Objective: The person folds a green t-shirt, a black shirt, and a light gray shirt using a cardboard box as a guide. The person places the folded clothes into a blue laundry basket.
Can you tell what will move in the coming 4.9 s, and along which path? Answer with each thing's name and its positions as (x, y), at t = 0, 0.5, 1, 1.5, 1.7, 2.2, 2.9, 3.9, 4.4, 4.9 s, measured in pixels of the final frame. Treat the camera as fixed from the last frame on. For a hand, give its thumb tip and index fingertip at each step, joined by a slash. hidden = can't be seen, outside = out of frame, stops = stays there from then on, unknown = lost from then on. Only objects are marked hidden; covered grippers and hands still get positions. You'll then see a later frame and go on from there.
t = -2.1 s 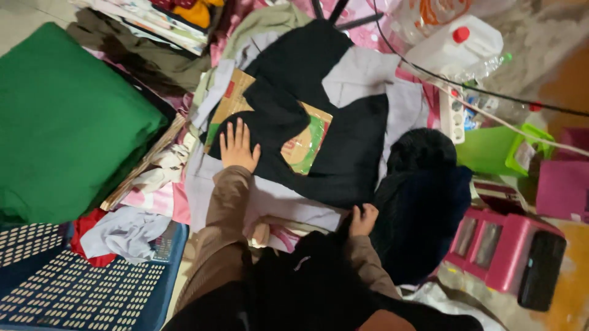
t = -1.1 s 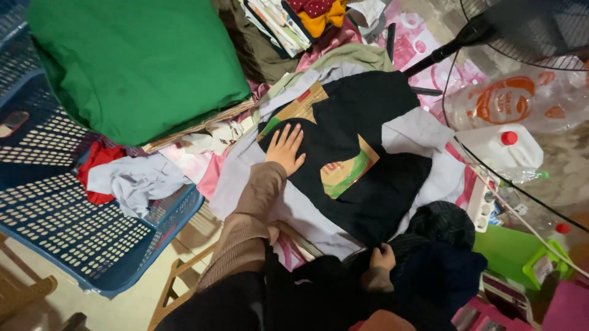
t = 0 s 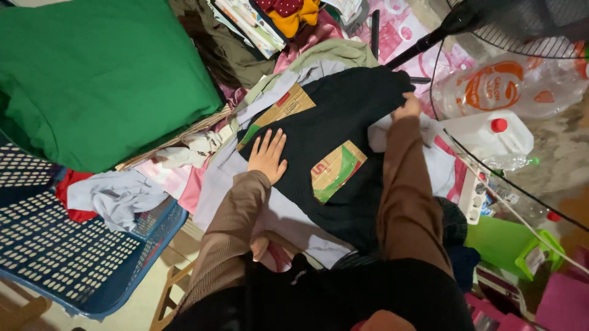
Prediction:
black button-up shirt: (336, 124) (358, 186) (369, 213) (361, 220) (378, 231) (364, 215) (378, 196) (378, 196) (378, 196) (366, 192)
light gray shirt: (294, 221) (294, 221) (294, 221) (294, 221) (294, 221) (294, 221) (294, 221) (294, 221) (294, 221) (352, 134)
left hand: (287, 161)/(284, 134) (284, 164)/(284, 136) (261, 152)/(260, 131) (250, 151)/(254, 143) (250, 152)/(251, 139) (248, 139)/(239, 130) (293, 145)/(298, 117) (298, 152)/(306, 123) (299, 148)/(305, 118) (278, 127)/(284, 110)
right hand: (404, 89)/(403, 82) (428, 189)/(426, 181) (398, 207)/(409, 199) (382, 221)/(398, 212) (313, 189)/(317, 172) (290, 189)/(291, 168) (290, 185)/(291, 164) (289, 185)/(289, 165) (381, 125)/(380, 125) (302, 195)/(303, 186)

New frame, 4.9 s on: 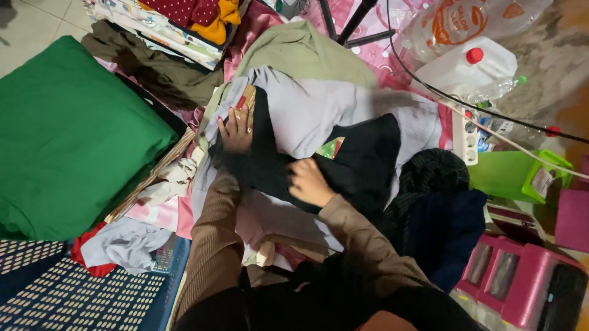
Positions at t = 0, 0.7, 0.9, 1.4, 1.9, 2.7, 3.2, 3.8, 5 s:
black button-up shirt: (322, 170) (322, 182) (327, 180) (327, 184) (323, 172) (315, 170) (319, 171) (319, 171) (326, 166)
light gray shirt: (313, 110) (313, 112) (313, 112) (313, 112) (331, 87) (365, 109) stops
left hand: (246, 130)/(245, 112) (251, 131)/(250, 125) (251, 130)/(250, 123) (276, 142)/(272, 126) (283, 136)/(271, 123) (304, 146)/(304, 123) (296, 145)/(299, 123) (288, 157)/(299, 134) (291, 125)/(292, 114)
right hand: (291, 187)/(288, 178) (271, 208)/(268, 188) (261, 206)/(255, 190) (300, 155)/(298, 157) (349, 128)/(348, 114) (390, 169)/(389, 168) (392, 148)/(394, 149) (289, 208)/(291, 187) (398, 179)/(413, 175)

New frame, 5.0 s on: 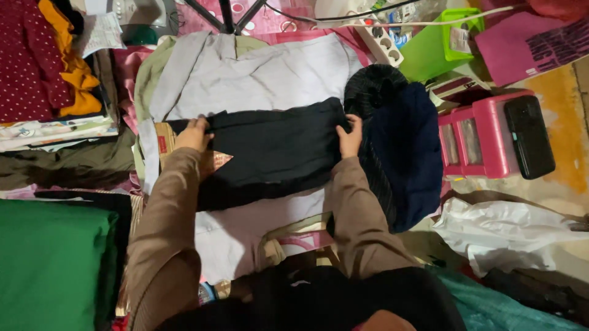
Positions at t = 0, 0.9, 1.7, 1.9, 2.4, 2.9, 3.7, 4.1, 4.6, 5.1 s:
black button-up shirt: (267, 154) (261, 153) (233, 170) (216, 159) (191, 173) (197, 195) (202, 209) (196, 209) (191, 210) (194, 206)
flat cardboard folding guide: (170, 149) (170, 149) (170, 149) (170, 149) (170, 149) (128, 192) (141, 196) (140, 194) (133, 192) (133, 192)
left hand: (214, 136)/(209, 126) (298, 172)/(297, 167) (243, 159)/(239, 148) (200, 172)/(207, 155) (189, 206)/(189, 199) (201, 230)/(184, 233) (182, 227)/(176, 224) (169, 231)/(167, 227) stops
right hand: (339, 125)/(349, 114) (342, 175)/(334, 175) (264, 149)/(268, 131) (212, 156)/(220, 129) (195, 155)/(191, 143) (222, 160)/(231, 154) (206, 164)/(202, 160) (200, 155)/(200, 146) (188, 191)/(174, 178) (201, 168)/(197, 160)

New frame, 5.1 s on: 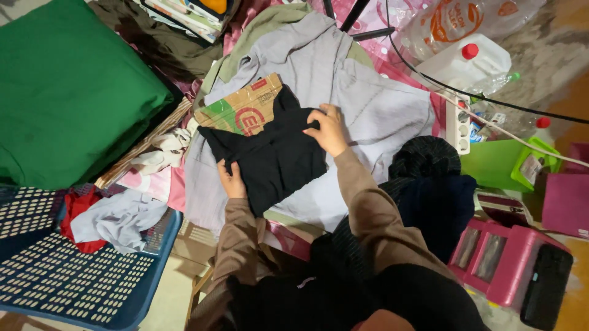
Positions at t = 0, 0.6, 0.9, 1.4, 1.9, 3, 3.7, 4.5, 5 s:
black button-up shirt: (273, 156) (266, 156) (269, 157) (272, 155) (279, 147) (265, 182) (227, 134) (80, 88) (85, 85)
flat cardboard folding guide: (244, 112) (244, 112) (244, 112) (244, 112) (249, 114) (264, 132) hidden hidden (140, 77)
left hand: (233, 161)/(228, 156) (231, 159)/(226, 156) (233, 158)/(228, 157) (274, 172)/(255, 163) (286, 153)/(251, 148) (187, 153)/(178, 138) (96, 101)/(108, 88) outside outside
right hand: (304, 132)/(309, 123) (286, 112)/(291, 99) (308, 137)/(309, 126) (298, 134)/(309, 121) (308, 125)/(303, 128) (309, 188)/(328, 171) (266, 174)/(263, 156) (90, 144)/(100, 126) (191, 77)/(189, 79)

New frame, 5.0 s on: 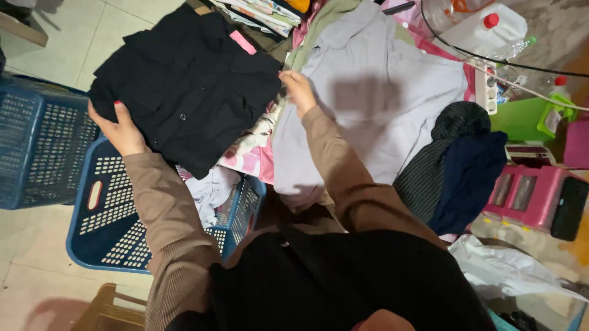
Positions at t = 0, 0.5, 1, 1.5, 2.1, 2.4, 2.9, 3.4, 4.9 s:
black button-up shirt: (189, 90) (189, 96) (183, 104) (195, 99) (200, 107) (199, 103) (214, 113) stops
flat cardboard folding guide: (282, 74) (316, 36) (358, 71) stops
left hand: (118, 101)/(90, 92) (119, 109)/(90, 102) (186, 161)/(147, 161) (116, 94)/(89, 92) (97, 92)/(102, 104) (104, 90)/(94, 91) (168, 87)/(144, 71) (203, 114)/(176, 93) (367, 189)/(363, 183)
right hand: (284, 74)/(281, 75) (376, 57)/(377, 63) (278, 91)/(275, 87) (187, 4)/(187, 5) (169, 13)/(175, 7) (170, 13)/(180, 8) (188, 46)/(174, 29) (317, 82)/(316, 68) (461, 199)/(478, 193)

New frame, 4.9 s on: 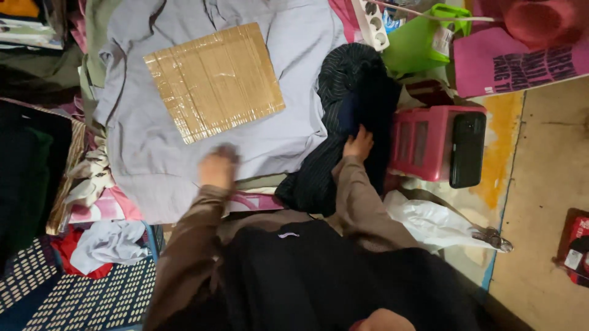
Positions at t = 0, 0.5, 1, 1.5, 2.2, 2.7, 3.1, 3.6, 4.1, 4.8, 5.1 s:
flat cardboard folding guide: (214, 83) (214, 83) (206, 71) (201, 82) (199, 75) (168, 54) (150, 72) (183, 93) stops
light gray shirt: (221, 115) (221, 115) (221, 115) (226, 103) (203, 92) (211, 108) (200, 97) (194, 86) (184, 81) (187, 77) (188, 76)
left hand: (233, 161)/(229, 156) (318, 172)/(313, 171) (234, 146)/(230, 144) (143, 75)/(125, 48) (101, 112)/(84, 105) (95, 118)/(94, 121) (82, 120)/(81, 111) (121, 120)/(110, 117) (107, 122)/(96, 113) (126, 125)/(118, 124) (110, 123)/(95, 123)
right hand: (351, 133)/(366, 121) (369, 115)/(370, 119) (267, 80)/(269, 76) (309, 109)/(318, 97) (261, 87)/(265, 82) (244, 85)/(244, 74) (218, 93)/(219, 79) (180, 79)/(171, 71) (119, 107)/(127, 110) (90, 56)/(74, 42) (88, 50)/(76, 34)

